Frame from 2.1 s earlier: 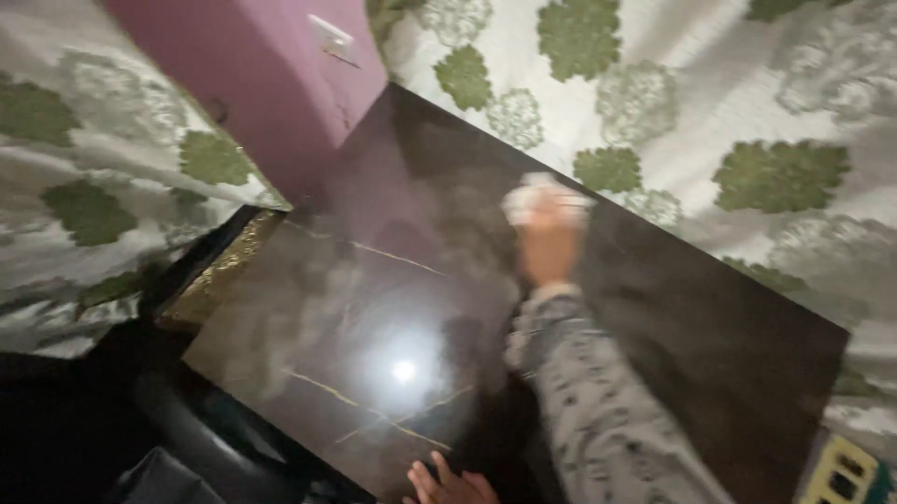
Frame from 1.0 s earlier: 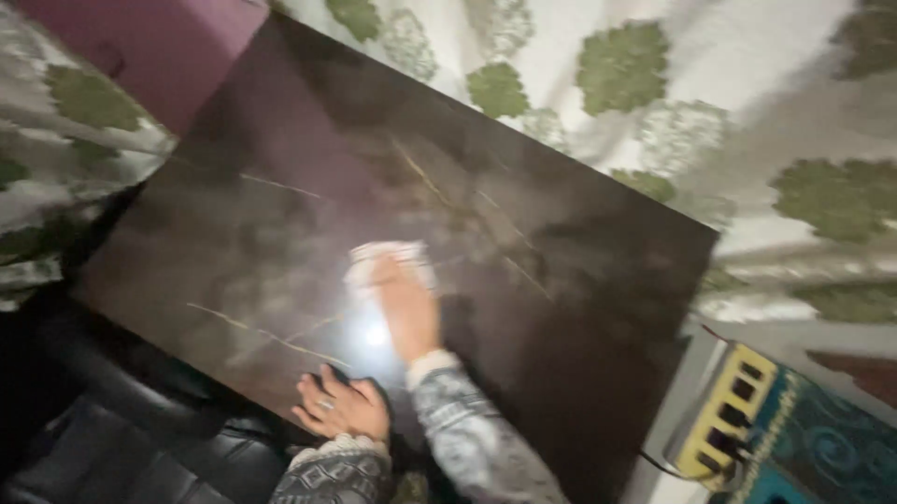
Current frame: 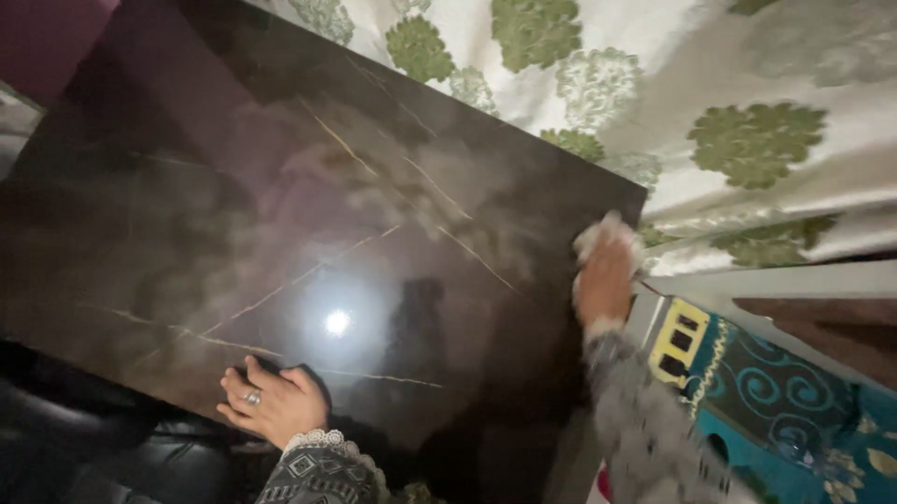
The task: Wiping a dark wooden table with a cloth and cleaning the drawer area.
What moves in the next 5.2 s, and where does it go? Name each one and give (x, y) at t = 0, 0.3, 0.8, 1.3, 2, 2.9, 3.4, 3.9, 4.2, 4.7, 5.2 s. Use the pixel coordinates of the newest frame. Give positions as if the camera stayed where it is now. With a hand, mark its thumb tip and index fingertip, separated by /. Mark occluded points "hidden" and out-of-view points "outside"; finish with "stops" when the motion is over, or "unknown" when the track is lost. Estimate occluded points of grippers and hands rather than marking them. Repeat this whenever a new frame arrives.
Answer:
white striped cloth: (608, 245) (566, 225) (478, 253) (232, 312) (270, 117) (253, 59) (151, 184) (279, 90) (16, 273) (124, 382) (234, 404)
left hand: (281, 371)/(245, 361) (280, 370)/(242, 358) (276, 374)/(237, 361) (286, 373)/(245, 363) (287, 371)/(241, 361) (297, 369)/(258, 357) (296, 370)/(270, 362) (305, 376)/(273, 362) (312, 369)/(279, 358) (325, 371)/(294, 366) outside/(268, 490)
right hand: (583, 266)/(601, 234) (551, 252)/(559, 220) (465, 288)/(452, 268) (246, 331)/(215, 307) (261, 146)/(240, 118) (237, 90)/(233, 58) (152, 199)/(141, 180) (268, 117)/(260, 82) (26, 293)/outside (142, 401)/(93, 407) (246, 432)/(210, 428)

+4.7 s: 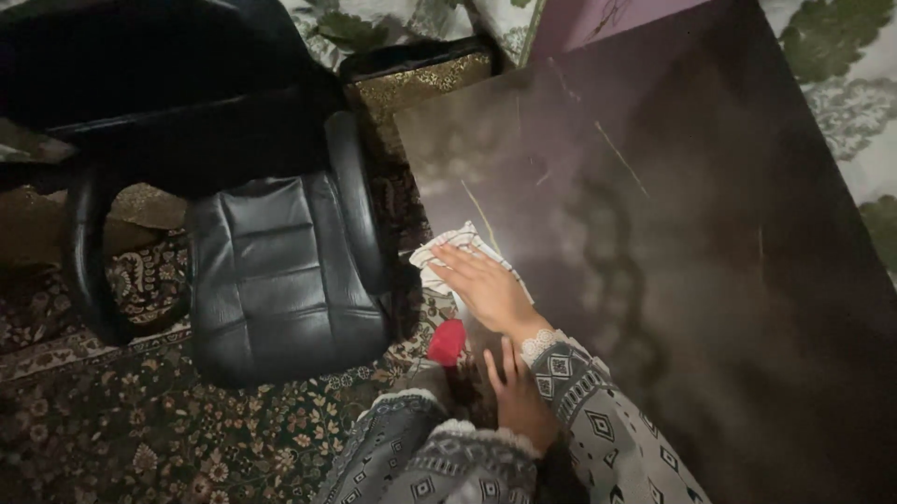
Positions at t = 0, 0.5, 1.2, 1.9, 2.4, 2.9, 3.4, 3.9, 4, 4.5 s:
white striped cloth: (460, 262) (500, 350) outside (541, 286) outside (574, 386) outside outside outside outside
left hand: (548, 378)/(530, 348) (445, 433)/(452, 419) (410, 351)/(417, 347) (447, 276)/(460, 271) (495, 335)/(548, 273) (505, 306)/(555, 257) outside/(654, 432) outside/(678, 448) outside/(649, 429) outside/(661, 428)
right hand: (456, 285)/(432, 260) (486, 376)/(471, 347) outside (518, 285)/(546, 265) outside (555, 387)/(585, 375) outside outside outside outside

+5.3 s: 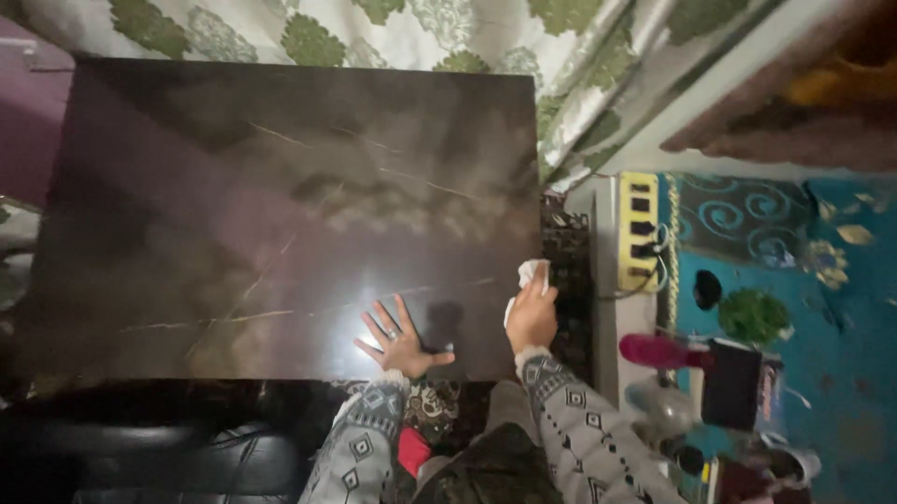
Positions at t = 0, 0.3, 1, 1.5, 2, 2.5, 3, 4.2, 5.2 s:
white striped cloth: (531, 283) (531, 172) (533, 84) (531, 263) (496, 336) (454, 149) (364, 179) (257, 406) (210, 442)
left hand: (455, 358)/(391, 297) (455, 358)/(391, 302) (459, 363)/(394, 304) (457, 358)/(389, 300) (453, 367)/(386, 307) (469, 361)/(398, 308) (478, 365)/(423, 317) (355, 439)/(359, 449) (375, 438)/(378, 446)
right hand: (523, 287)/(539, 265) (526, 178)/(542, 154) (530, 84)/(547, 66) (530, 266)/(537, 256) (487, 357)/(481, 328) (451, 175)/(434, 145) (375, 190)/(353, 180) (278, 411)/(241, 407) (225, 446)/(181, 453)

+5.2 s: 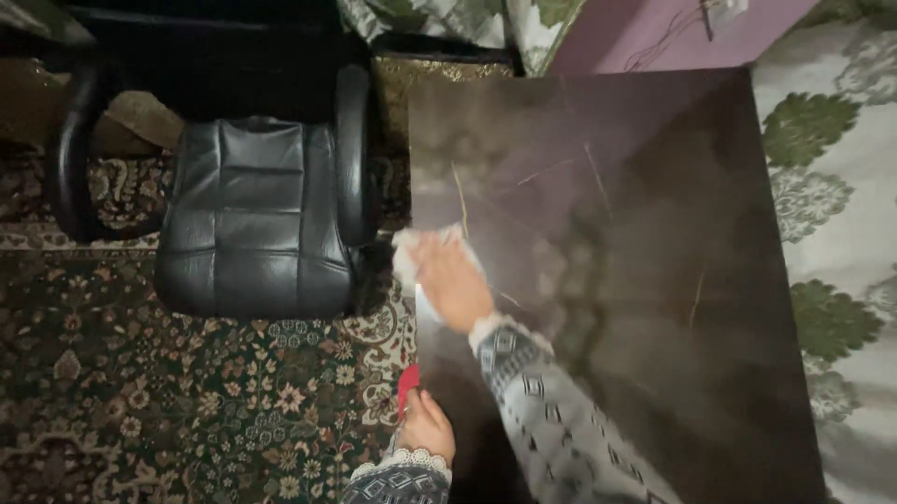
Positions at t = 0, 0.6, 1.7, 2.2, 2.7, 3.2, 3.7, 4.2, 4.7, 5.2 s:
white striped cloth: (435, 260) (749, 216) (432, 259) (547, 221) (439, 177) (479, 58) outside (822, 197) (814, 232) (479, 60)
right hand: (430, 273)/(424, 239) (728, 217)/(756, 192) (432, 293)/(408, 261) (524, 239)/(525, 208) (423, 189)/(418, 158) (461, 69)/(470, 38) (734, 3)/outside (821, 198)/(834, 207) (782, 235)/(802, 224) (476, 85)/(473, 53)

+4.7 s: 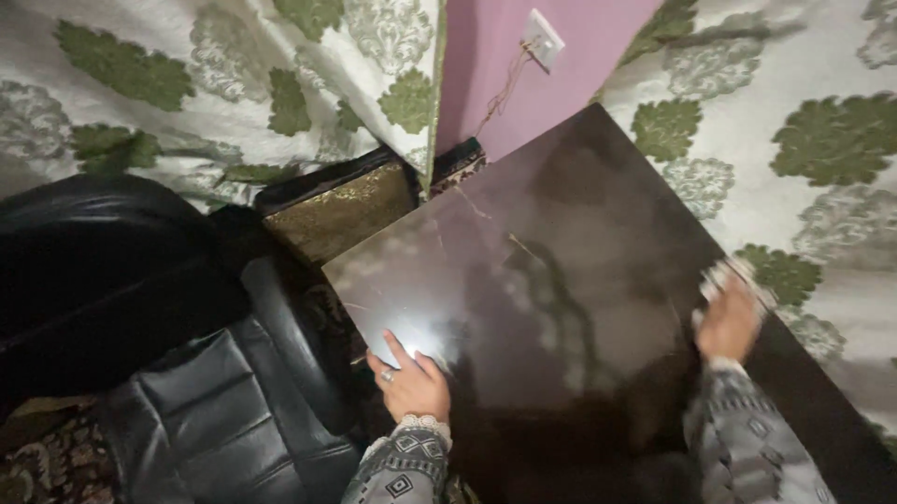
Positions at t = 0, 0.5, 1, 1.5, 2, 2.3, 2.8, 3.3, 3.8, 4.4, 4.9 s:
white striped cloth: (733, 288) (384, 279) (634, 363) (536, 492) outside outside (498, 297) (493, 358) outside outside outside
left hand: (417, 353)/(379, 330) (419, 355)/(381, 336) (413, 361)/(362, 348) (409, 372)/(363, 355) outside/(520, 471) outside/(525, 490) outside/(525, 484) outside/(540, 499) outside/(534, 473) outside/(539, 471) outside/(537, 474)
right hand: (710, 298)/(719, 282) (392, 302)/(375, 276) (611, 371)/(624, 345) outside/(536, 487) outside outside (491, 323)/(491, 292) (487, 374)/(485, 354) outside/(622, 501) outside outside

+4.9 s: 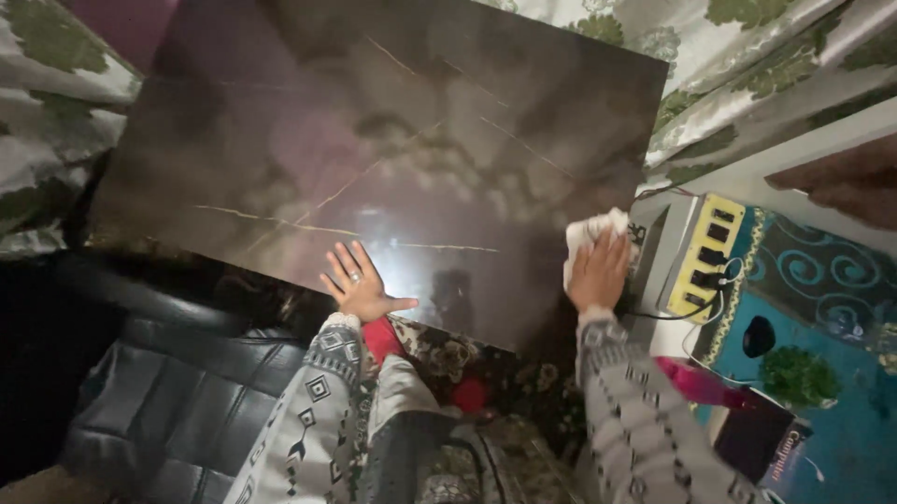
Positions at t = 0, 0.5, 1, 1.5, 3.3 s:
white striped cloth: (597, 241) (617, 234) (602, 280) (546, 211) hidden
black leather office chair: (154, 392) (154, 392) (154, 392) (154, 392) (136, 433)
left hand: (418, 303)/(350, 244) (418, 309)/(353, 246) (418, 308)/(350, 246) (428, 300)/(354, 249) (162, 307)/(161, 319)
right hand: (584, 248)/(611, 226) (605, 237)/(631, 219) (590, 286)/(611, 269) (538, 210)/(556, 189) unknown

